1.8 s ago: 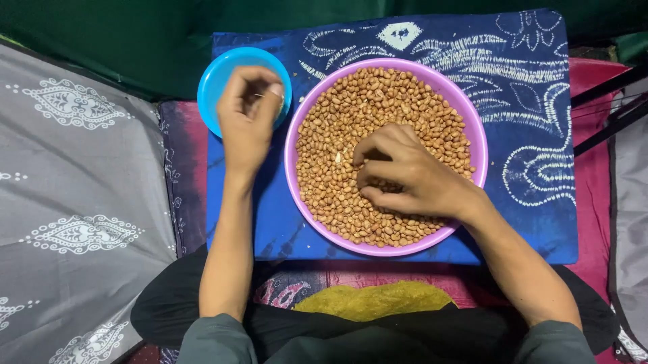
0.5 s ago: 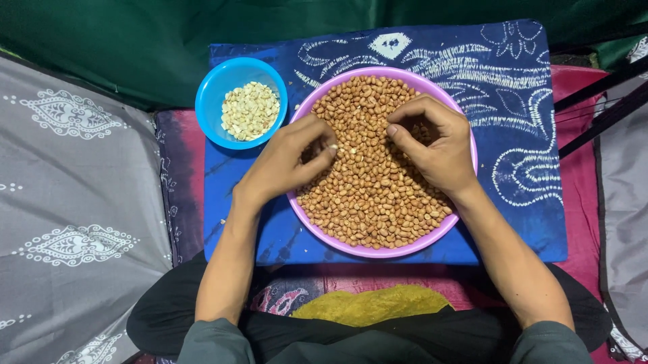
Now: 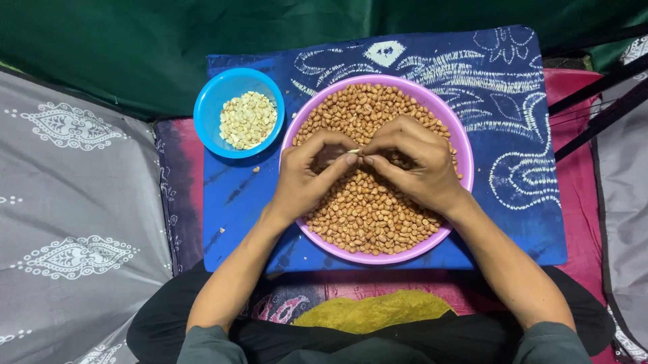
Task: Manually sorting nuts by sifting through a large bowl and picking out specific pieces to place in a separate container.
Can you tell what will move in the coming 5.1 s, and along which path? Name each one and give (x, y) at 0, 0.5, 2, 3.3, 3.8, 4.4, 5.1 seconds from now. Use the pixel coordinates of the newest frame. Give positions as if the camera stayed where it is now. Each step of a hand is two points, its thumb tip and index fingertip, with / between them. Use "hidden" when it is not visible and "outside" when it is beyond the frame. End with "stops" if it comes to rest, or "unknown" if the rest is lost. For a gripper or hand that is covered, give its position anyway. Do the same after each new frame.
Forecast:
pale split peanut piece: (353, 152) (300, 111) hidden hidden hidden hidden hidden
pale split peanut piece: (353, 158) (353, 158) (353, 158) (376, 131) hidden hidden hidden
left hand: (354, 157)/(353, 147) (300, 113)/(301, 106) (338, 140)/(367, 122) (342, 145)/(353, 121) (339, 141)/(351, 116) (340, 140)/(339, 112) (234, 91)/(229, 76)
right hand: (368, 155)/(367, 151) (371, 147)/(368, 144) (385, 130)/(379, 129) (385, 138)/(384, 135) (389, 127)/(382, 122) (378, 129)/(383, 126) (376, 137)/(379, 129)

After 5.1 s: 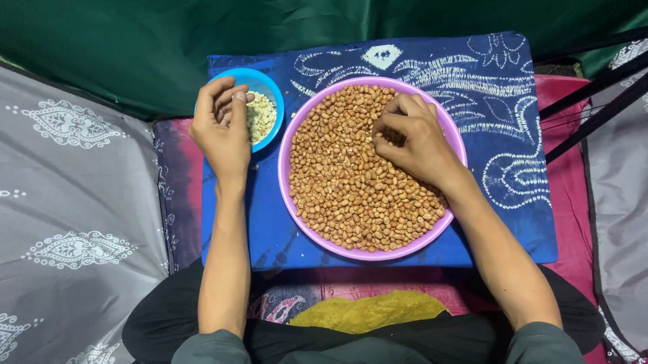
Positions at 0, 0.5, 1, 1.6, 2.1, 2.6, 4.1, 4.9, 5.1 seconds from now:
pale split peanut piece: hidden hidden (388, 124) (371, 143) (378, 151) (367, 153) hidden hidden hidden
left hand: (239, 94)/(235, 80) (239, 101)/(242, 79) (262, 104)/(271, 89) (364, 156)/(362, 125) (370, 158)/(367, 135) (358, 152)/(359, 138) (388, 133)/(394, 125) (379, 132)/(381, 114) (382, 135)/(383, 117)
right hand: (373, 143)/(375, 135) (379, 149)/(372, 141) (383, 128)/(387, 124) (369, 147)/(373, 141) (376, 151)/(377, 151) (382, 149)/(379, 152) (399, 121)/(390, 117) (390, 129)/(383, 124) (390, 131)/(383, 122)

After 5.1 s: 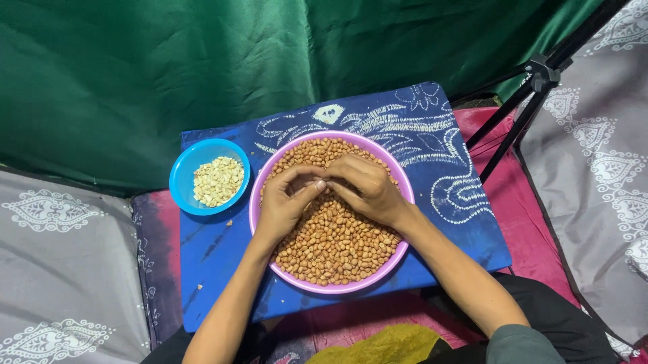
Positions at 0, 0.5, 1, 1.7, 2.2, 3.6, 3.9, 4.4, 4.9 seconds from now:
left hand: (324, 185)/(322, 171) (322, 187)/(321, 175) (322, 185)/(325, 179) (191, 152)/(198, 158) (293, 177)/(289, 172) (287, 189)/(279, 168) (343, 261)/(346, 201) (313, 206)/(322, 188) (314, 191)/(321, 172)
right hand: (328, 181)/(320, 175) (330, 183)/(323, 180) (328, 187)/(327, 184) (333, 177)/(336, 176) (330, 177)/(334, 177) (360, 145)/(349, 152) (361, 151)/(351, 152) (354, 170)/(340, 163) (343, 182)/(321, 175)

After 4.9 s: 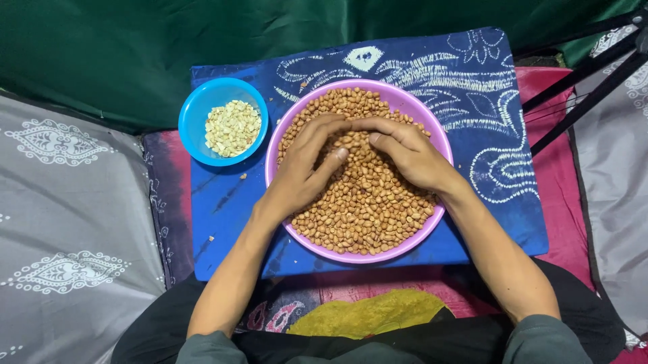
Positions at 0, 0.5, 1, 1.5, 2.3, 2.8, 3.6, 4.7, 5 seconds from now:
left hand: (343, 149)/(353, 125) (324, 130)/(326, 109) (342, 128)/(351, 104) (350, 167)/(355, 137) (350, 173)/(363, 154) (343, 168)/(357, 152) (349, 169)/(350, 161) (356, 173)/(359, 162) (358, 168)/(355, 160)
right hand: (377, 139)/(349, 127) (393, 113)/(374, 103) (368, 118)/(354, 112) (383, 145)/(357, 144) (378, 160)/(369, 154) (367, 176)/(364, 167) (357, 168)/(360, 167) (367, 149)/(364, 140) (367, 147)/(364, 139)

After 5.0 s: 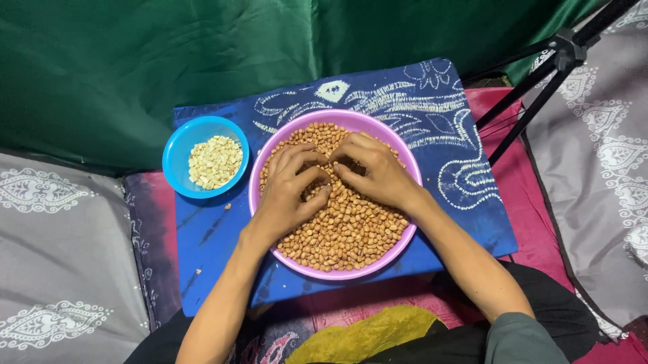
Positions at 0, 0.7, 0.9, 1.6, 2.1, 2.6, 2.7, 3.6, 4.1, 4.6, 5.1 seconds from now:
left hand: (331, 189)/(328, 182) (192, 133)/(196, 132) (186, 138)/(190, 133) (288, 180)/(291, 171) (291, 171)/(288, 167) (309, 178)/(307, 172) (314, 181)/(314, 177) (256, 149)/(258, 146) (298, 162)/(305, 158) (310, 172)/(312, 165) (306, 169)/(302, 161)

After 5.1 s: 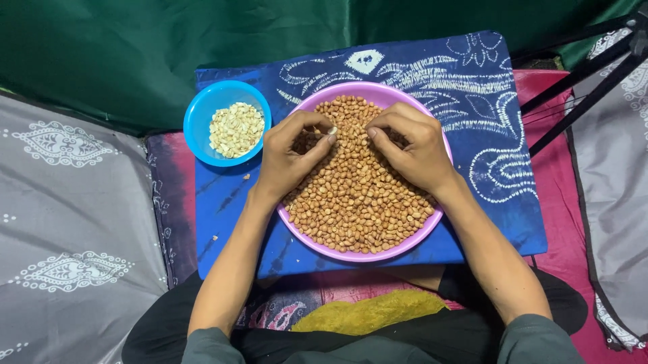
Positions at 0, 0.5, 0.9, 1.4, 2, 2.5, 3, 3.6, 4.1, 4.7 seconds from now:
left hand: (335, 138)/(333, 128) (238, 96)/(232, 81) (318, 190)/(295, 148) (382, 196)/(357, 137) (334, 140)/(345, 123) (340, 153)/(348, 122) (334, 160)/(348, 127) (339, 175)/(354, 170) (317, 157)/(320, 173) (337, 160)/(343, 152)
right hand: (371, 127)/(367, 130) (381, 120)/(379, 123) (389, 124)/(384, 119) (387, 126)/(382, 117) (366, 168)/(371, 133) (367, 187)/(353, 127) (374, 152)/(362, 126) (372, 168)/(355, 162) (373, 179)/(362, 185) (369, 153)/(367, 148)

